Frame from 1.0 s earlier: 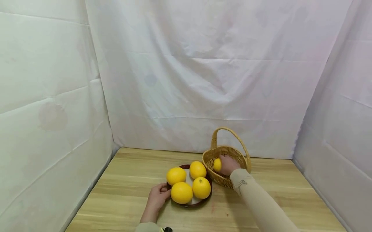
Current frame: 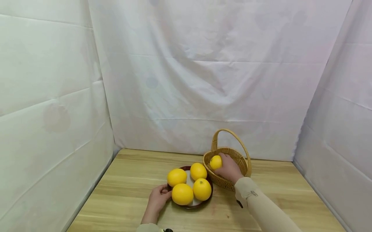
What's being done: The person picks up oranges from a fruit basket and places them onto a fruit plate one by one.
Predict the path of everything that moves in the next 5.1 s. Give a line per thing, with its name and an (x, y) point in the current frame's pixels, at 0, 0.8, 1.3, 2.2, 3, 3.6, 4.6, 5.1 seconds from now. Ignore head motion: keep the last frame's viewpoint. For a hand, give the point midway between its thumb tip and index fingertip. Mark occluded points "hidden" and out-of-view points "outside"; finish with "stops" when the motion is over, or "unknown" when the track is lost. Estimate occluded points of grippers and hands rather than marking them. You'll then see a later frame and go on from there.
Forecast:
yellow orange: (217, 163) (214, 160) (207, 163) (195, 168) (192, 170) (190, 172) (189, 174) (190, 175)
right hand: (218, 164) (213, 160) (206, 162) (194, 166) (190, 169) (188, 171) (188, 174) (194, 177)

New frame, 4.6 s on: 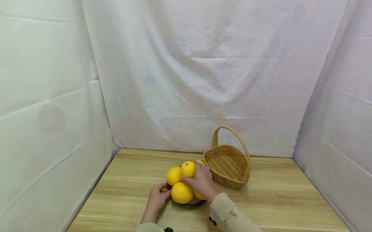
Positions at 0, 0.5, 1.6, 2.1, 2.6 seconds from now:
right hand: (187, 170) (193, 174) (218, 186) (224, 190) (222, 194)

